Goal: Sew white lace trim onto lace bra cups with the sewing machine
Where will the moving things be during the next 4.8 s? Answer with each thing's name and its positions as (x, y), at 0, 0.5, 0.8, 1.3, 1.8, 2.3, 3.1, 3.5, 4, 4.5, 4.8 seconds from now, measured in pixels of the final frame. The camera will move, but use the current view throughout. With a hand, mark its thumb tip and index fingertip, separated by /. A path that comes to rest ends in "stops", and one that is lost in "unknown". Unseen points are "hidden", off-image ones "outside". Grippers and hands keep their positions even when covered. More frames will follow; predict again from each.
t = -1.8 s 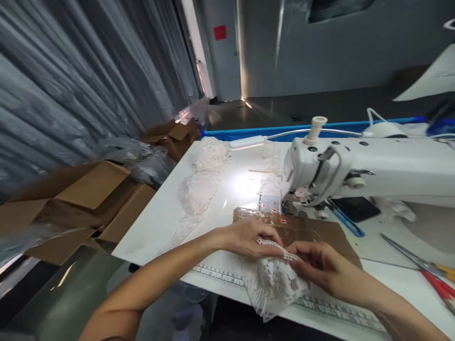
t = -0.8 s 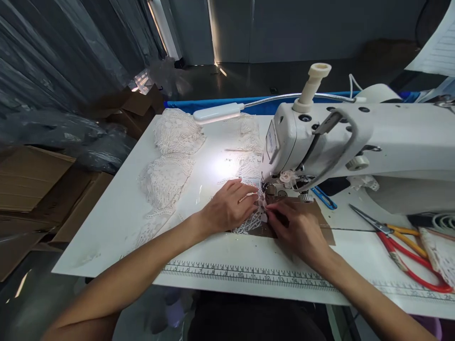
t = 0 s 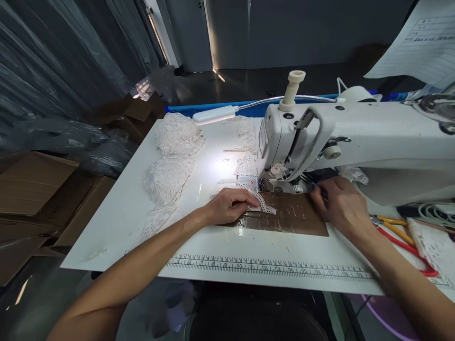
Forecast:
white lace bra cup: (245, 197) (248, 199) (246, 197) (245, 197) (241, 209) (244, 213) (242, 210) (243, 210) (243, 208) (250, 212) (252, 207)
blue thread snips: (315, 189) (299, 196) (289, 200) (273, 207) (319, 192) stops
left hand: (249, 205)/(258, 212) (260, 207)/(255, 187) (259, 207)/(254, 185) (259, 210)/(252, 181) (253, 181)/(252, 184) (247, 188)/(251, 190) (242, 273)/(256, 269) (244, 243)/(251, 242) (236, 235)/(245, 233) (241, 212)/(251, 208) (245, 217)/(255, 199)
right hand: (315, 190)/(316, 194) (273, 204)/(273, 214) (263, 208)/(265, 209) (264, 207)/(267, 207) (281, 199)/(281, 203) (271, 207)/(269, 205) (286, 189)/(282, 192) (285, 191)/(280, 191) (288, 193)/(282, 195) (303, 222)/(282, 210) (297, 270)/(284, 263)

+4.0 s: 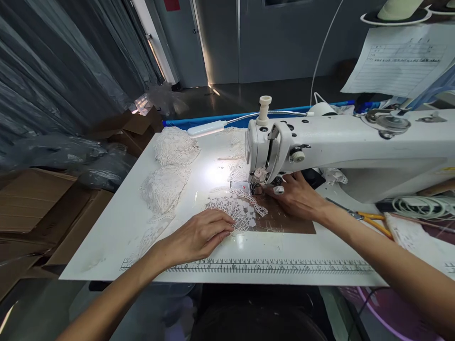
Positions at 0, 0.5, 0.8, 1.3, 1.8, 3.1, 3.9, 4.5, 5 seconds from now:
white lace bra cup: (235, 210) (241, 214) (244, 210) (242, 210) (246, 208) (244, 211) (242, 209) stops
left hand: (228, 236)/(237, 233) (233, 214)/(242, 210) (238, 220)/(247, 203) (242, 208)/(247, 200) (244, 213)/(249, 200) (247, 210)/(251, 207) (247, 210)/(250, 210) (247, 209)/(248, 201) (247, 206)/(250, 198)
right hand: (277, 196)/(272, 198) (289, 220)/(271, 211) (286, 265)/(274, 260) (262, 201)/(266, 202) (257, 205)/(259, 201) (260, 206)/(251, 199) (262, 215)/(250, 210) stops

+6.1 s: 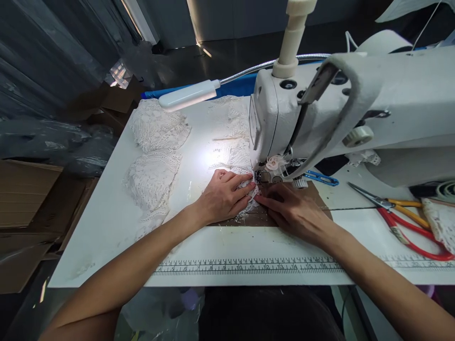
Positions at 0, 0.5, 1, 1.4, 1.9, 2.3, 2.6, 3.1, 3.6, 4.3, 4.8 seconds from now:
white lace bra cup: (247, 196) (249, 194) (248, 194) (246, 192) (246, 190) (246, 189) (245, 186) (246, 185) (243, 183) (238, 171) (239, 170)
left hand: (251, 199)/(256, 188) (251, 198)/(256, 187) (251, 198)/(256, 187) (250, 197)/(256, 186) (251, 197)/(257, 187) (250, 196)/(255, 187) (249, 195)/(255, 188) (249, 188)/(252, 182) (245, 181)/(245, 172) (252, 192)/(254, 191) (255, 187)/(255, 189)
right hand: (271, 206)/(256, 201) (272, 207)/(257, 204) (272, 206)/(255, 196) (272, 205)/(256, 197) (271, 206)/(255, 199) (273, 205)/(255, 199) (272, 205)/(255, 198) (270, 199)/(255, 188) (286, 186)/(285, 191) (279, 187)/(270, 182) (279, 189)/(269, 183)

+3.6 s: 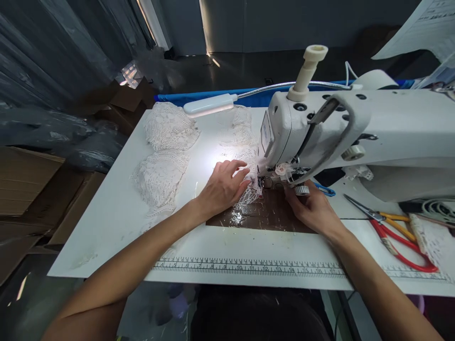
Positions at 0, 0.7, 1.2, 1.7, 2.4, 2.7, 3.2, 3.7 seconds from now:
white lace bra cup: (248, 187) (244, 175) (245, 175) (244, 175) (244, 176) (244, 173) (241, 172) (240, 170)
left hand: (250, 184)/(251, 177) (256, 196)/(257, 195) (259, 192)/(258, 194) (258, 192)/(254, 195) (255, 198)/(258, 198) (255, 198)/(258, 198) (253, 199)/(257, 198) (255, 200)/(257, 193)
right hand: (287, 193)/(286, 197) (281, 193)/(272, 188) (281, 195)/(271, 189) (274, 202)/(261, 192) (281, 197)/(268, 185) (276, 203)/(262, 193) (272, 206)/(260, 195) (271, 203)/(261, 192)

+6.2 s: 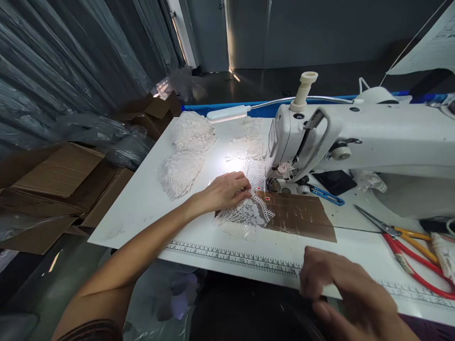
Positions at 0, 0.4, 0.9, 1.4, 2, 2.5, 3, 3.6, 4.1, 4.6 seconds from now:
white lace bra cup: (246, 208) (246, 209) (247, 246) (243, 212) (246, 213) (245, 214) (246, 203) (253, 201) stops
left hand: (250, 195)/(248, 193) (249, 195)/(242, 195) (265, 222)/(275, 216) (244, 190)/(237, 184) (262, 205)/(260, 203) (254, 198)/(252, 201) (264, 186)/(253, 178) (258, 214)/(259, 212) (258, 200)/(263, 197) (260, 212)/(262, 210)
right hand: (316, 315)/(314, 313) (276, 231)/(269, 233) (254, 249)/(253, 247) (284, 197)/(285, 198) (281, 199)/(275, 196) (260, 214)/(261, 220) (267, 208)/(275, 214) (272, 201)/(262, 190) (275, 223)/(261, 208) (284, 210)/(269, 199)

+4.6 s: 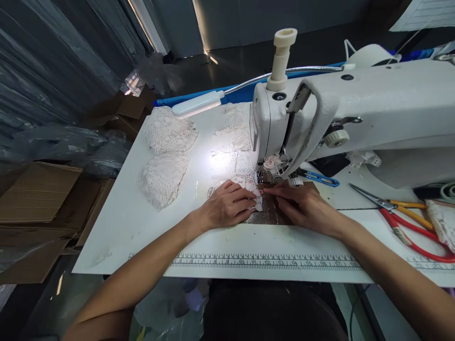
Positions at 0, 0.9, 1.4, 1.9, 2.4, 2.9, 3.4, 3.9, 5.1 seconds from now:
left hand: (254, 210)/(256, 207) (252, 211)/(256, 210) (253, 210)/(258, 207) (254, 211)/(258, 209) (253, 211)/(258, 209) (259, 219)/(255, 202) (257, 218)/(254, 196) (255, 209)/(254, 191) (254, 195)/(257, 185)
right hand: (278, 203)/(262, 193) (270, 200)/(258, 187) (276, 202)/(260, 193) (272, 205)/(259, 195) (280, 204)/(261, 195) (274, 212)/(257, 205) (272, 214)/(257, 206) (273, 213)/(257, 206) (273, 206)/(255, 198)

